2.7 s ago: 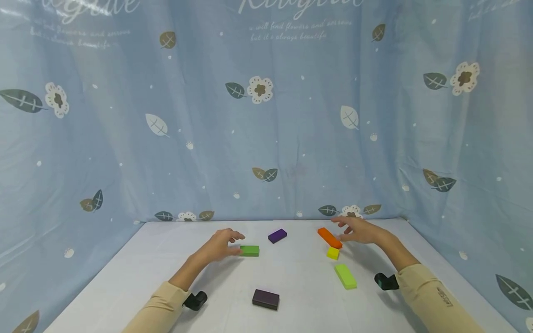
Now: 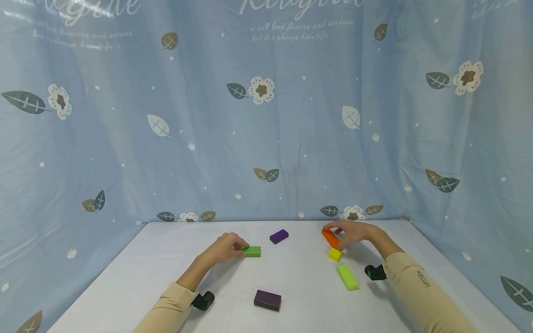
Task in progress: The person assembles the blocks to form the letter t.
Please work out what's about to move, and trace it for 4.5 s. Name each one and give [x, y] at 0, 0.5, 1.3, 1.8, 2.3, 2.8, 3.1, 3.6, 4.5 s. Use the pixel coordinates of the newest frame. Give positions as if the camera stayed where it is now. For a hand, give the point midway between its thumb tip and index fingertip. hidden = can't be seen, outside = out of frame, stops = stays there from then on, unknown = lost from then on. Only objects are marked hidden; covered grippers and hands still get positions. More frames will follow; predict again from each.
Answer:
right hand: [330, 243] [331, 244] [331, 242] [331, 241] [330, 240] [329, 238] [327, 238] [324, 238] [319, 241]

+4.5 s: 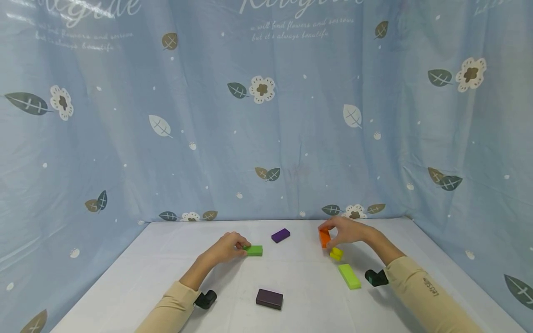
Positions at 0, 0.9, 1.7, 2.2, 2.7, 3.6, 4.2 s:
orange rectangular block: [325, 238] [320, 243] [315, 246] [312, 247] [311, 251] [304, 253] [299, 259]
right hand: [321, 240] [317, 245] [311, 248] [308, 249] [307, 254] [299, 257] [295, 262]

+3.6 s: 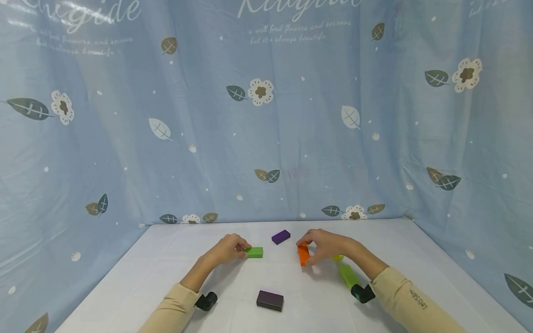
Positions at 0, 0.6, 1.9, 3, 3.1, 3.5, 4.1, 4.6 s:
orange rectangular block: [304, 254] [299, 260] [294, 266] stops
right hand: [299, 258] [295, 263] [290, 271] [290, 274] stops

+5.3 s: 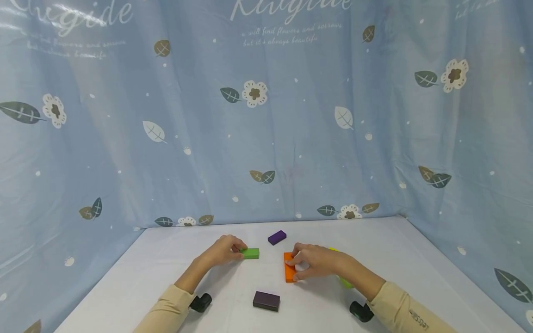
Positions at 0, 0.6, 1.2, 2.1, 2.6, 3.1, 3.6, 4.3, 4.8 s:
green rectangular block: [250, 253] [250, 254] [252, 253] [258, 250] [261, 248] [267, 247] [273, 247] [277, 249] [278, 249]
left hand: [241, 255] [241, 257] [244, 257] [249, 253] [253, 251] [259, 249] [266, 250] [270, 252] [271, 253]

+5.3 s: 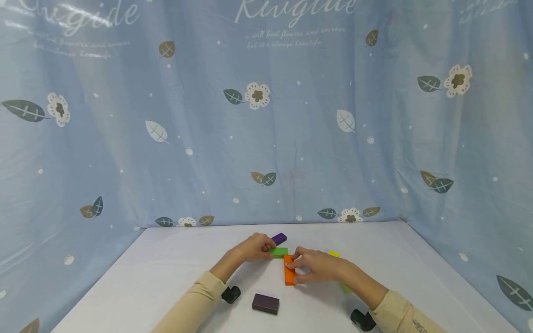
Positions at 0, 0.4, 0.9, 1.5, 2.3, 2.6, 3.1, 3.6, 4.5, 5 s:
right hand: [288, 278] [288, 278] [288, 278] [288, 278] [287, 277] [287, 278] [292, 269] [303, 269] [324, 273] [335, 272]

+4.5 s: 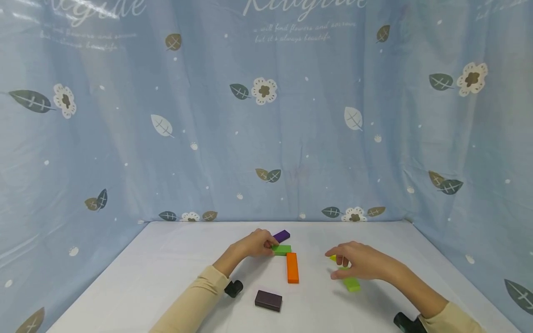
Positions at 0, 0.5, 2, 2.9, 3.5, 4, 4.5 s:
lime yellow-green rectangular block: [351, 282] [351, 282] [348, 278] [345, 273] [339, 267] [333, 262] [326, 257]
right hand: [329, 272] [339, 272] [343, 283] [344, 275] [339, 268] [332, 264] [324, 260]

